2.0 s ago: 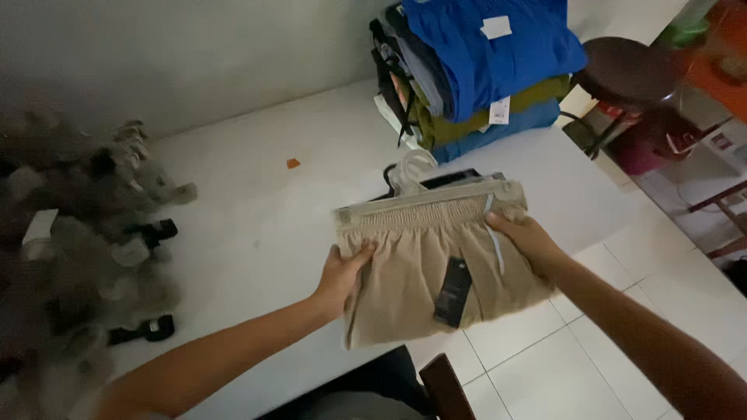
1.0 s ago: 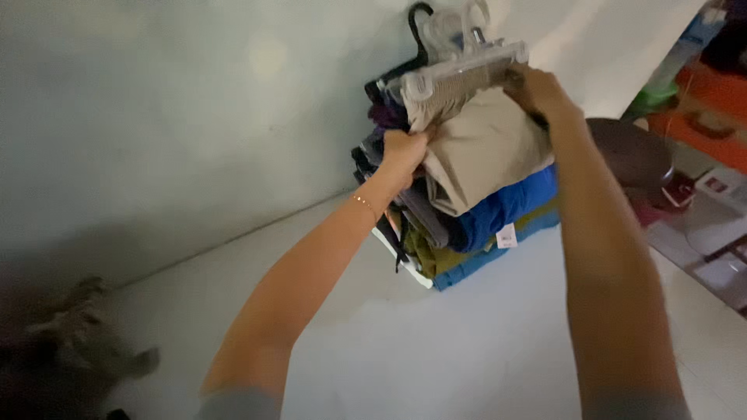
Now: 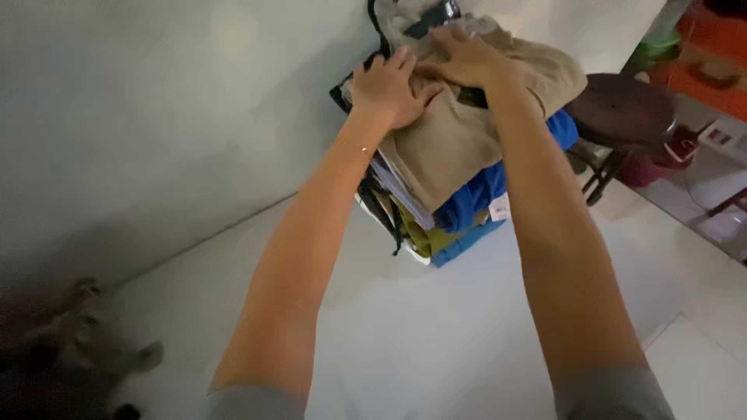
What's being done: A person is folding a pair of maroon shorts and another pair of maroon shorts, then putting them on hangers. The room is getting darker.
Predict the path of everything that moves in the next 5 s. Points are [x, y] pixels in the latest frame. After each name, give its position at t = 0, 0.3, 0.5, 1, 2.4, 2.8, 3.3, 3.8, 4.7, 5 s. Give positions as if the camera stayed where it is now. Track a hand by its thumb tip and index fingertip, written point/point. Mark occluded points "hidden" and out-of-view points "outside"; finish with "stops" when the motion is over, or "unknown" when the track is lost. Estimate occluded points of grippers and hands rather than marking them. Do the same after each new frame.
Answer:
beige shorts bundle on hangers: [467, 117] [472, 108] [465, 107] [446, 112] [446, 112] hidden hidden hidden hidden hidden
left hand: [439, 93]/[416, 56] [448, 81]/[422, 42] [440, 74]/[415, 40] [252, 238]/[228, 189] outside outside outside unknown
right hand: [426, 68]/[433, 31] [447, 34]/[454, 9] [460, 31]/[457, 19] [349, 176]/[348, 164] outside outside outside unknown

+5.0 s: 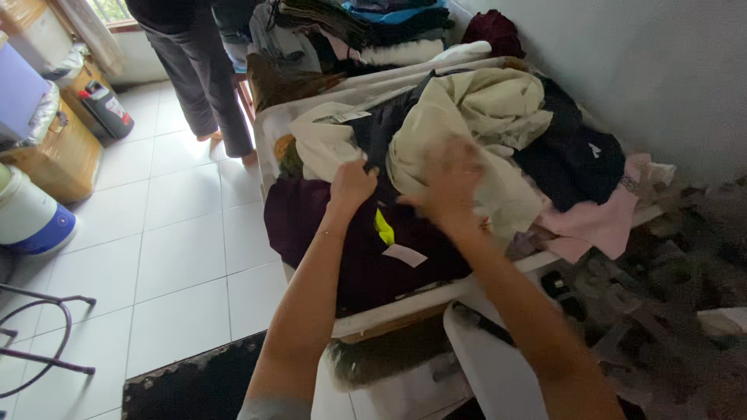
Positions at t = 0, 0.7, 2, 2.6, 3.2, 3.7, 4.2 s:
pale green garment with red logo: [467, 140] [437, 97] [451, 89] [472, 104] stops
navy garment with white logo: [574, 152] [574, 152] [574, 152] [574, 152] [558, 160] [545, 211] [509, 225]
dark navy garment with white tag: [379, 134] [413, 170] [397, 132] [416, 128] [424, 137] stops
left hand: [374, 174]/[365, 168] [406, 175]/[406, 167] [386, 174]/[382, 168] [383, 171]/[374, 160] [380, 198]/[372, 188] [445, 221]/[439, 202] [434, 238]/[426, 216]
right hand: [408, 199]/[429, 168] [376, 138]/[388, 126] [392, 132]/[378, 125] [404, 161]/[398, 148] [514, 193]/[514, 195] [428, 257]/[429, 240] [570, 170]/[578, 166]

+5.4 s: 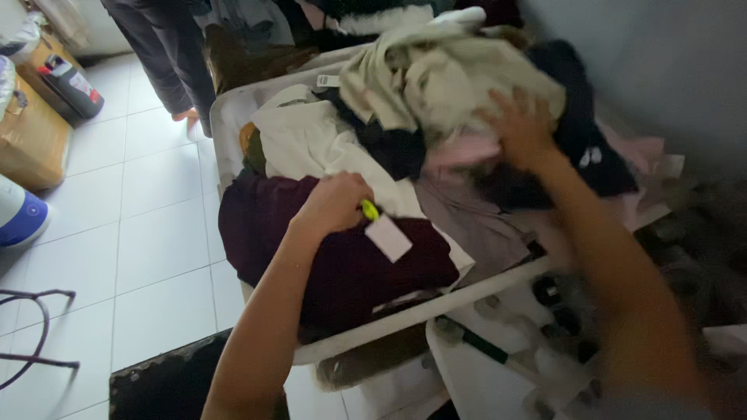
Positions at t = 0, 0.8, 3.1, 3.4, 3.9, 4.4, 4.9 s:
maroon shorts: [338, 251] [345, 240] outside outside outside hidden outside
pale green garment with red logo: [449, 82] [472, 79] [472, 79] [472, 79] hidden hidden hidden
navy garment with white logo: [572, 134] [553, 145] stops
left hand: [363, 222]/[370, 209] [341, 165]/[334, 162] outside outside unknown
right hand: [492, 162]/[477, 116] [406, 197]/[419, 151] unknown

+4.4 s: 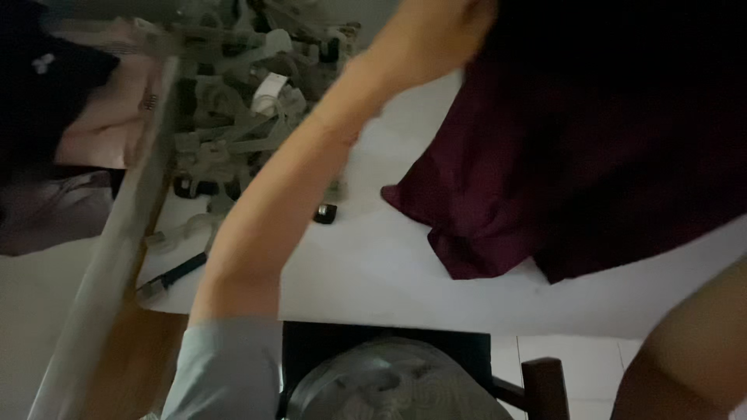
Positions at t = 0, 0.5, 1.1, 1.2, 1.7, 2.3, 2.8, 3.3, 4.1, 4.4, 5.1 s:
maroon shorts: [584, 146] [436, 223] [430, 215] [427, 216] [477, 190] [449, 212] [468, 220] [456, 232] [455, 220] [452, 222] [453, 244]
left hand: [481, 7]/[477, 22] [365, 194]/[362, 187] [342, 275]/[349, 245] [339, 263]/[338, 240] [333, 106]/[322, 96] [369, 269]/[350, 265] [333, 218]/[345, 204] [354, 215]/[357, 219] [361, 254]/[359, 242] [336, 246]/[331, 268] [406, 191]/[371, 186]
right hand: [707, 172]/[700, 163] [494, 194]/[497, 176] [516, 317]/[508, 227] [512, 285]/[508, 260] [635, 159]/[629, 150] [506, 285]/[512, 286] [591, 194]/[576, 191] [559, 184]/[558, 186] [548, 236]/[559, 231] [600, 233]/[601, 242] [522, 176]/[537, 179]

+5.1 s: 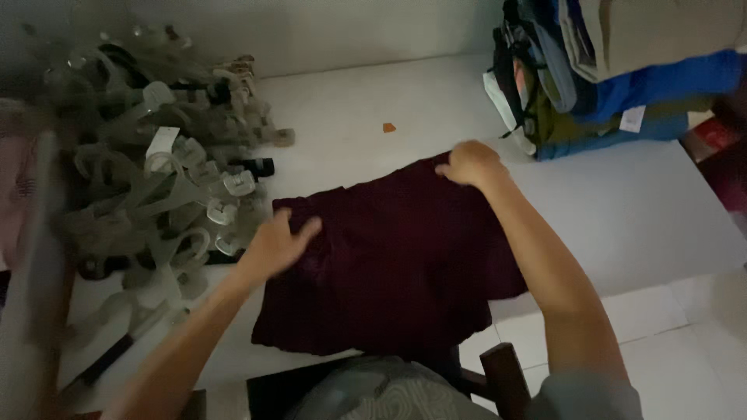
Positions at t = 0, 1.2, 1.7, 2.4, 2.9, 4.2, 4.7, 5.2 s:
maroon shorts: [388, 259] [388, 235] [391, 232] [389, 236] [383, 237] [388, 217] [388, 224] [396, 234]
left hand: [322, 223]/[290, 222] [302, 196]/[277, 200] [308, 294]/[286, 272] [268, 285]/[277, 290] [291, 291]/[288, 288] [248, 206]/[272, 196] [288, 292]/[285, 306] [277, 326]/[279, 330]
right hand: [439, 175]/[455, 174] [462, 157]/[474, 148] [478, 226]/[493, 211] [419, 368]/[413, 320] [499, 215]/[512, 206] [532, 121]/[529, 118] [478, 243]/[488, 238] [542, 229]/[543, 237]

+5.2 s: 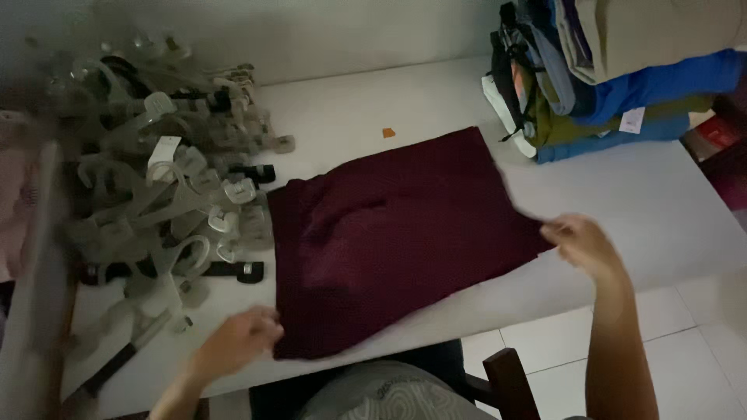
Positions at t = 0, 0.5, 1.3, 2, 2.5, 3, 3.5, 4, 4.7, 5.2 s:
maroon shorts: [397, 239] [399, 245] [392, 246] [399, 229] [399, 223] [404, 234] [395, 231] [405, 229] [398, 235] [400, 225]
left hand: [278, 332]/[280, 336] [288, 319]/[283, 321] [288, 283]/[263, 299] [276, 220]/[279, 187] [292, 198]/[266, 162] [353, 207]/[332, 195] [431, 172]/[424, 158] [489, 133]/[492, 129] [441, 160]/[445, 150] [484, 127]/[480, 125]
right hand: [543, 233]/[544, 242] [522, 258]/[535, 253] [454, 153]/[459, 135] [493, 151]/[489, 140] [500, 146]/[513, 113] [498, 142]/[506, 126] [518, 227]/[543, 226] [538, 259]/[539, 250] [512, 254]/[508, 253] [537, 257]/[545, 263]

